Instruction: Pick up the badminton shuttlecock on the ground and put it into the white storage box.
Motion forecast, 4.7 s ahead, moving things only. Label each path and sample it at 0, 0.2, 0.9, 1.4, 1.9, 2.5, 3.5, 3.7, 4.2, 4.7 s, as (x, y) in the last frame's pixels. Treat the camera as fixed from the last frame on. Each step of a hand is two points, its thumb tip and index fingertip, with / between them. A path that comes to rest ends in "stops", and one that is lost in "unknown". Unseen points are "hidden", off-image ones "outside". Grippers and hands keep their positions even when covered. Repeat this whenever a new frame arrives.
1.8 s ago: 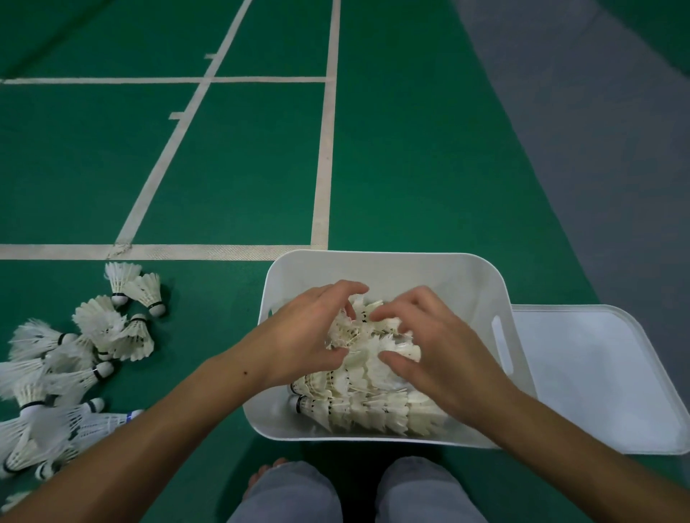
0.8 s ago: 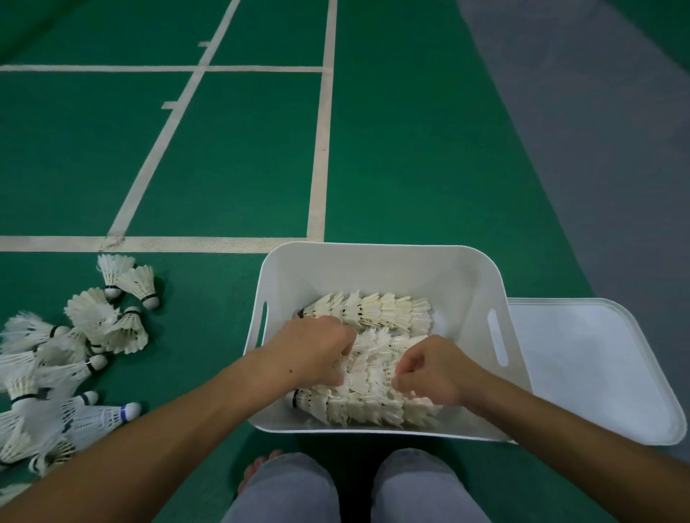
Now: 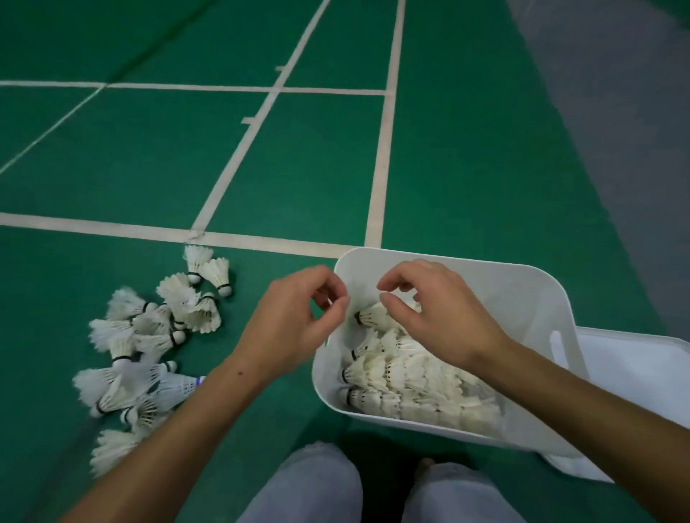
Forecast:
white feather shuttlecock: (218, 275) (218, 275) (214, 273) (241, 273) (385, 235) (485, 369) (477, 372) hidden hidden hidden
white feather shuttlecock: (204, 314) (204, 314) (202, 309) (213, 287) (334, 247) (420, 389) (413, 363) (434, 353) (508, 332) (491, 369)
white feather shuttlecock: hidden hidden hidden (196, 306) (294, 287) (371, 384) (362, 366) (376, 353) (400, 382) (397, 382)
left hand: (343, 300)/(343, 302) (263, 313)/(262, 316) (190, 313)/(189, 301) (201, 273)/(201, 272) (322, 227)/(320, 229) (418, 358)/(458, 353) (412, 337)/(407, 340) (427, 318)/(421, 321) (472, 371)/(487, 353) (465, 372)/(482, 352)
right hand: (384, 294)/(379, 289) (302, 283)/(302, 278) (237, 266)/(226, 269) (247, 263)/(237, 266) (396, 234)/(385, 226) (502, 371)/(489, 346) (467, 376)/(473, 342) (436, 372)/(429, 339) (513, 328)/(521, 339) (494, 369)/(502, 372)

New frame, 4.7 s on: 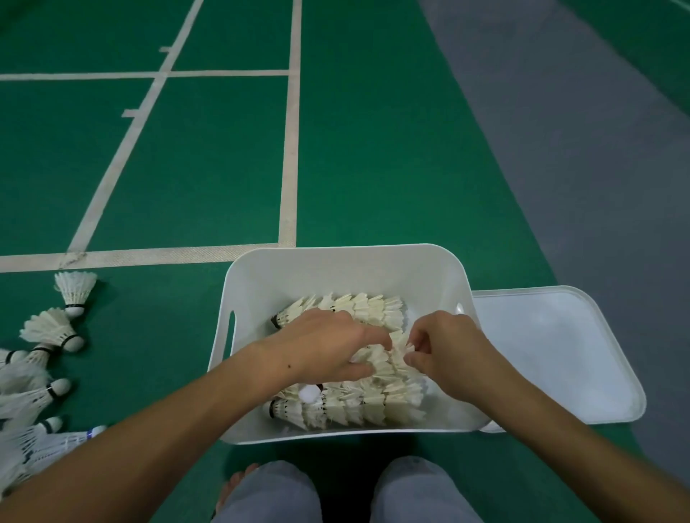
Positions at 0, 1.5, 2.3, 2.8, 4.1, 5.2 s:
white feather shuttlecock: (310, 389) (284, 321) (264, 337) (264, 337) (264, 337) hidden
white feather shuttlecock: (75, 291) (75, 291) (75, 291) (75, 291) (190, 244) (284, 320)
white feather shuttlecock: (53, 330) (53, 330) (53, 330) (53, 330) (146, 239) (258, 246)
white feather shuttlecock: (26, 369) (26, 369) (26, 369) (25, 361) (128, 271) (221, 269)
left hand: (379, 363)/(394, 339) (292, 268)/(294, 266) (177, 309)/(178, 312) (34, 354)/(11, 348) (138, 264)/(124, 259) (244, 271)/(239, 261)
right hand: (407, 354)/(413, 356) (294, 322)/(297, 332) (249, 289)/(241, 288) (114, 300)/(110, 296) (203, 238)/(193, 219) (284, 324)/(281, 301)

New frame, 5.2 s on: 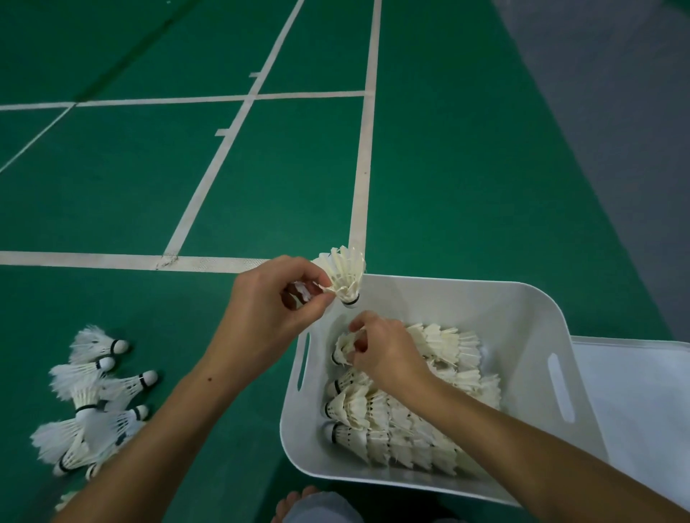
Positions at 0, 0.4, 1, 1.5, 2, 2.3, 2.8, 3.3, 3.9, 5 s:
white feather shuttlecock: (344, 274) (348, 294) (389, 311) (381, 347) (381, 345) (379, 344) (377, 343) hidden hidden hidden
white feather shuttlecock: (303, 291) (309, 306) (335, 300) (344, 309) (356, 308) (377, 325) (415, 333) (398, 347) (393, 346) hidden
blue-banded plastic shuttlecock: (150, 437) (150, 437) (150, 437) (150, 437) (150, 437) (150, 437) (150, 437) (150, 437) (150, 437) (134, 444)
left hand: (329, 298)/(326, 288) (330, 315)/(330, 306) (338, 319)/(355, 289) (330, 319)/(340, 290) (341, 316)/(351, 281) (366, 325)/(380, 295) (358, 339)/(367, 310) (384, 366)/(374, 334) (390, 362)/(381, 322) (107, 502)/(81, 479)
right hand: (353, 349)/(352, 325) (381, 340)/(390, 308) (398, 321)/(403, 316) (381, 349)/(388, 355) (382, 362)/(390, 340) (392, 335)/(388, 298) (421, 339)/(427, 344) (408, 361)/(417, 374) (410, 355)/(414, 345) (145, 440)/(114, 428)

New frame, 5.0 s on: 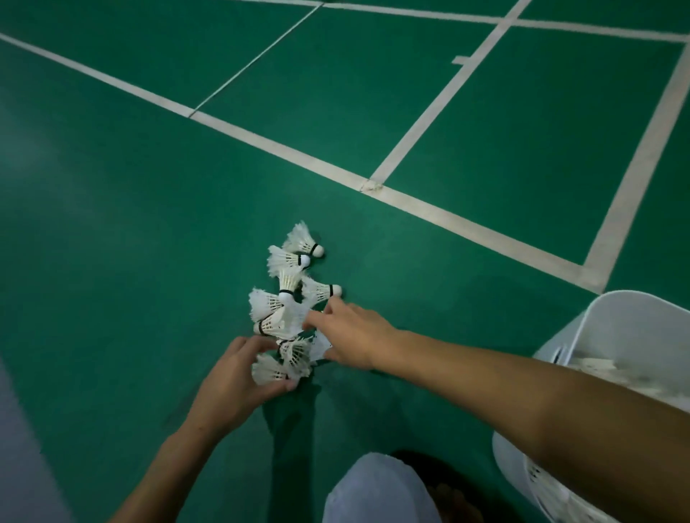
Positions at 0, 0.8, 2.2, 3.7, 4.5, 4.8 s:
blue-banded plastic shuttlecock: (320, 345) (399, 334) outside outside outside outside
white feather shuttlecock: (295, 356) (345, 320) (685, 433) (662, 432) hidden hidden
white feather shuttlecock: (272, 371) (325, 384) outside (675, 498) outside outside
left hand: (300, 385)/(278, 350) (329, 313)/(324, 312) outside/(689, 386) (687, 428)/(645, 387) outside outside
right hand: (332, 348)/(310, 324) (403, 339)/(411, 331) outside outside outside outside

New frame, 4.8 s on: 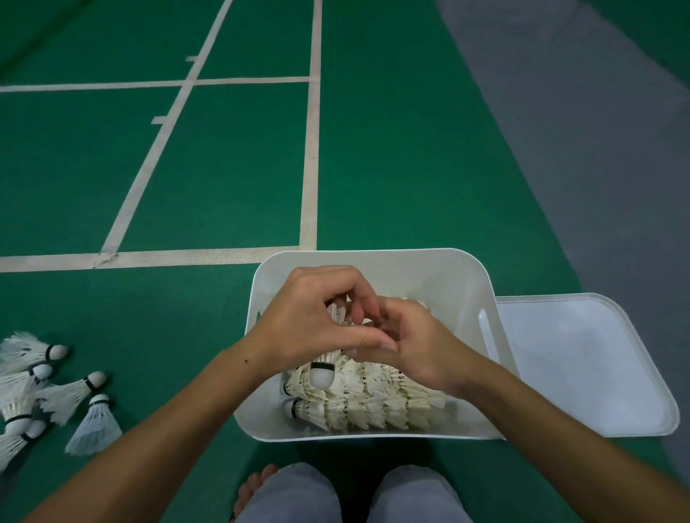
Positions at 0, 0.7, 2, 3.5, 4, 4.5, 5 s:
white feather shuttlecock: (325, 363) (433, 296) hidden hidden hidden hidden hidden
black-banded plastic shuttlecock: (95, 427) (95, 427) (95, 427) (50, 420) (33, 370) (269, 339) (289, 423)
white feather shuttlecock: (13, 445) (13, 445) (13, 445) (7, 448) (42, 355) (225, 272) (266, 265)
white feather shuttlecock: hidden hidden hidden outside outside (77, 424) (175, 338)
left hand: (389, 341)/(370, 313) (348, 340)/(344, 302) (284, 292)/(282, 289) outside/(4, 462) (26, 375)/(40, 384) (208, 300)/(217, 309) (254, 285)/(258, 292)
right hand: (350, 351)/(348, 331) (441, 296)/(446, 306) (327, 287)/(327, 282) (94, 380)/(85, 395) (109, 333)/(88, 336) (323, 324)/(321, 325) (309, 405)/(313, 404)

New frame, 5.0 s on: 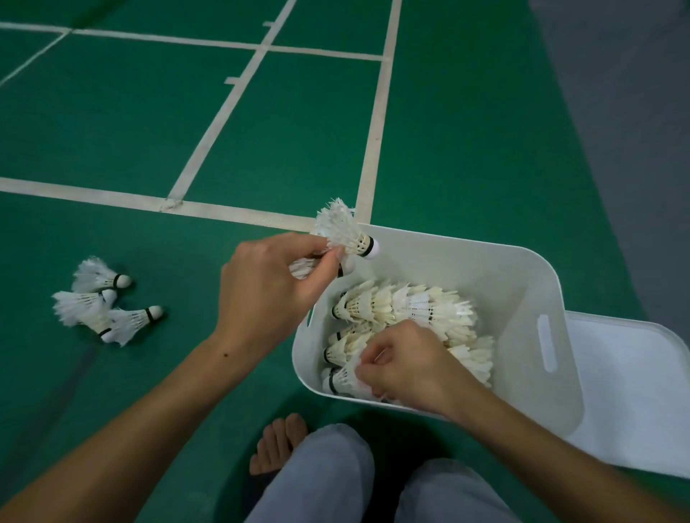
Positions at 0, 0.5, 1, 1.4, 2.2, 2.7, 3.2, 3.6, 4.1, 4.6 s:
white feather shuttlecock: (346, 229) (363, 238) (366, 270) (373, 288) (368, 379) (361, 378) stops
white feather shuttlecock: (315, 266) (328, 268) (330, 287) (340, 296) (349, 286) (363, 292) (408, 335) (391, 384) (387, 379) (383, 382)
left hand: (337, 244)/(337, 252) (355, 252)/(348, 254) (359, 285)/(350, 283) (369, 301)/(360, 296) (373, 296)/(367, 274) (366, 303)/(362, 286) (371, 342)/(379, 322) (356, 390)/(364, 349) (372, 381)/(372, 353) (328, 279)/(322, 281)
right hand: (359, 370)/(362, 371) (336, 380)/(351, 389) (411, 304)/(408, 296) (377, 302)/(375, 294) (370, 386)/(369, 389) (388, 353)/(383, 350) (423, 340)/(436, 346) (396, 392)/(410, 390) (390, 396)/(410, 408) (363, 292)/(375, 302)

